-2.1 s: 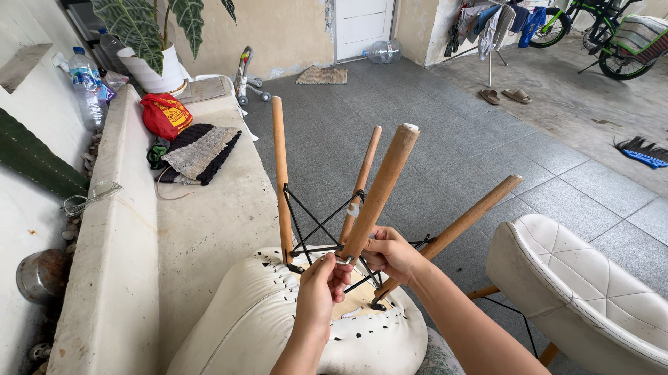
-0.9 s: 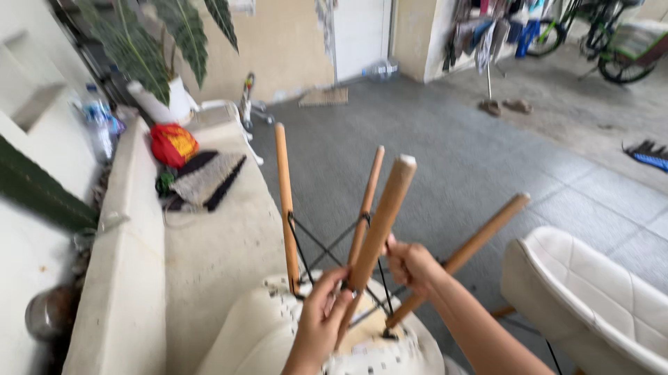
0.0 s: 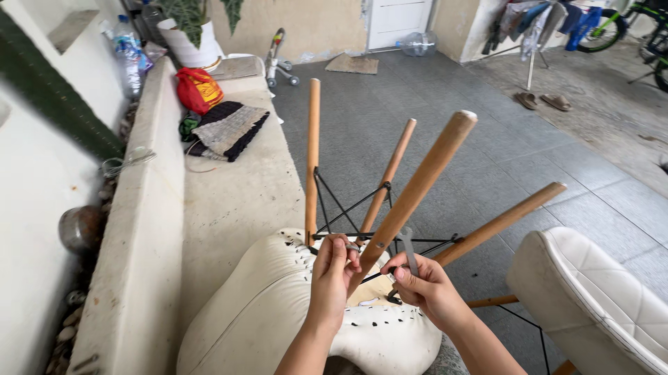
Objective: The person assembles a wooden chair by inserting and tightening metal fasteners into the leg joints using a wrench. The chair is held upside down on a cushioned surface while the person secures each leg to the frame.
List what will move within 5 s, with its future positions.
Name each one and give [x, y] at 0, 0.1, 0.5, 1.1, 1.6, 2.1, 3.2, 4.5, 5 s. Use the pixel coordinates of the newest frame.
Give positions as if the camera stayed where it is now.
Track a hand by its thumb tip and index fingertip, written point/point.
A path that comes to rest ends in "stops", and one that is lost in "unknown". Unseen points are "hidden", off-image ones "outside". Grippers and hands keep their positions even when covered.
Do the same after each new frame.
silver hex key: [352, 247] [320, 253] [196, 337] outside outside hidden hidden hidden [208, 336]
small silver wrench: [408, 250] [391, 261] [281, 277] [119, 301] [79, 366] outside outside outside [221, 349]
small black nut: [392, 271] [374, 277] [262, 295] [97, 314] [76, 315] stops
left hand: [341, 240]/[352, 250] [317, 248]/[331, 263] [186, 331]/[201, 344] outside outside outside outside outside [195, 334]/[200, 347]
right hand: [397, 268]/[387, 272] [377, 281]/[370, 278] [269, 295]/[269, 291] [105, 319]/[112, 306] [97, 351]/[92, 355] outside outside [119, 341]/[120, 335] [215, 366]/[205, 340]

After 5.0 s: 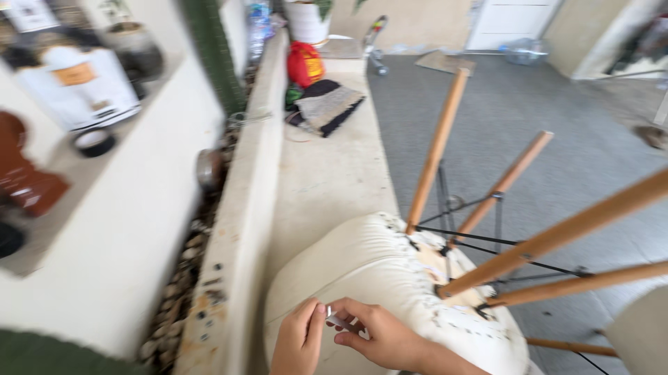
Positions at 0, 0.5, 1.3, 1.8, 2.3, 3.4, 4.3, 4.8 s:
silver hex key: [328, 310] [473, 243] [473, 253] [472, 240] [463, 241] [512, 276] [538, 290] [543, 280]
small silver wrench: [343, 324] [521, 278] [537, 299] [555, 303] [564, 269] [563, 282] [574, 287] [576, 284]
left hand: [319, 306]/[319, 317] [480, 247]/[481, 251] [530, 288]/[492, 271] [526, 288]/[490, 262] [511, 283]/[478, 265] [504, 288]/[495, 279] [525, 292]/[526, 293] [526, 277]/[531, 282]
right hand: [339, 337]/[330, 313] [508, 286]/[509, 279] [512, 292]/[505, 287] [531, 291]/[516, 285] [532, 277]/[522, 268] [535, 281]/[520, 269] [549, 287]/[539, 278] [550, 287]/[542, 279]

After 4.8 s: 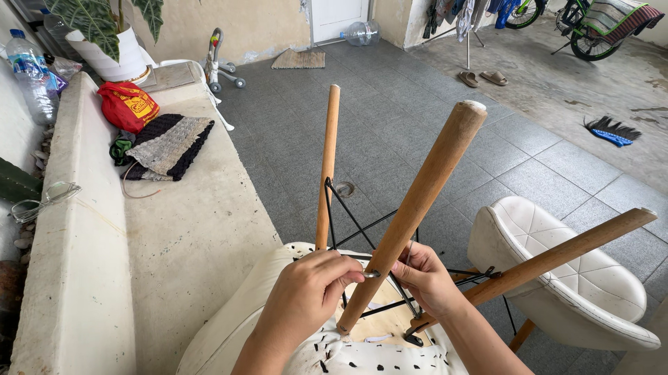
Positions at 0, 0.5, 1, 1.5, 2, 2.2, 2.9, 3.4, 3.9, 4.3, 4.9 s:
silver hex key: [368, 274] [369, 279] [369, 278] [372, 274] [372, 273] [370, 275] [357, 262] [367, 275] [377, 288] [376, 286] [365, 270]
left hand: [355, 278]/[360, 281] [354, 280]/[358, 271] [354, 285]/[362, 282] [370, 281]/[372, 301] [367, 290]/[359, 284] [349, 275]/[353, 269] [364, 264]/[356, 267] [382, 307]/[390, 294] [402, 292]/[366, 286] [398, 298]/[385, 299] [348, 273]/[347, 257]

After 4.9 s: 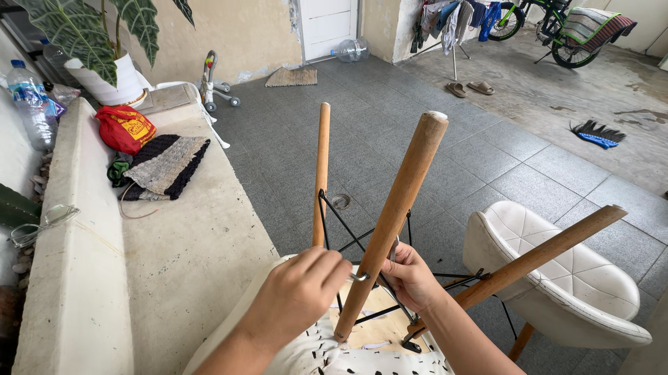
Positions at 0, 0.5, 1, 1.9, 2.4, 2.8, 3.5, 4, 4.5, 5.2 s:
silver hex key: [357, 277] [353, 272] [359, 278] [371, 291] [358, 279] [352, 270] [364, 281] [374, 291] [362, 285] [355, 274]
left hand: [341, 281]/[339, 265] [359, 267]/[346, 290] [367, 294]/[365, 289] [394, 298]/[389, 312] [339, 293]/[338, 280] [341, 271]/[341, 262] [390, 292]/[394, 286] [395, 295]/[362, 275] [362, 299]/[360, 277] [353, 276]/[355, 297]
right hand: [380, 260]/[377, 255] [381, 262]/[376, 259] [380, 262]/[376, 262] [379, 265]/[375, 260] [378, 259]/[375, 257] [381, 255]/[393, 264] [381, 261]/[377, 259] [380, 259]/[377, 261] [382, 260]/[374, 259] [385, 254]/[383, 253]

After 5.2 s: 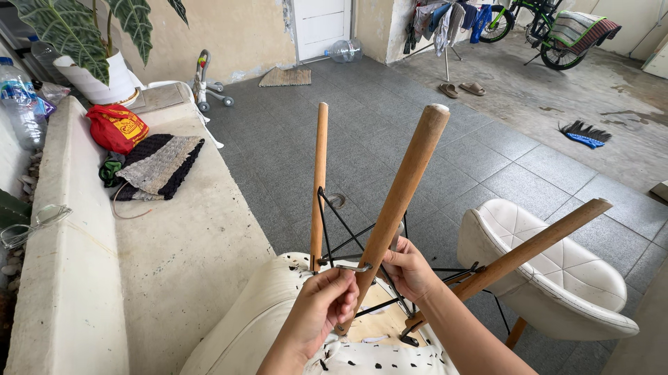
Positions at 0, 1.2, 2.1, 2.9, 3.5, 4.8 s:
silver hex key: [353, 268] [386, 279] [362, 277] [343, 294] [365, 284] [362, 267]
left hand: [351, 270]/[354, 291] [399, 287]/[364, 275] [373, 293]/[353, 297] [359, 299]/[353, 300] [374, 296]/[380, 312] [339, 267]/[346, 260]

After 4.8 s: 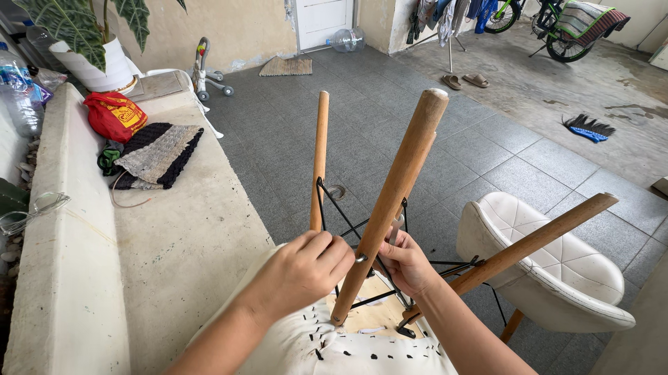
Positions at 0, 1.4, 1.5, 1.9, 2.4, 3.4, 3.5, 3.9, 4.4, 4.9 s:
silver hex key: [359, 258] [367, 275] [368, 275] [364, 275] [360, 262] [365, 273] [366, 274] [368, 279] [360, 275] [353, 262]
left hand: [336, 258]/[343, 251] [389, 276]/[357, 265] [389, 277]/[359, 261] [373, 286]/[355, 252] [337, 268]/[347, 247] [385, 285]/[385, 278] [386, 288]/[376, 284] [388, 281]/[356, 255] [366, 281]/[358, 258] [344, 264]/[345, 255]

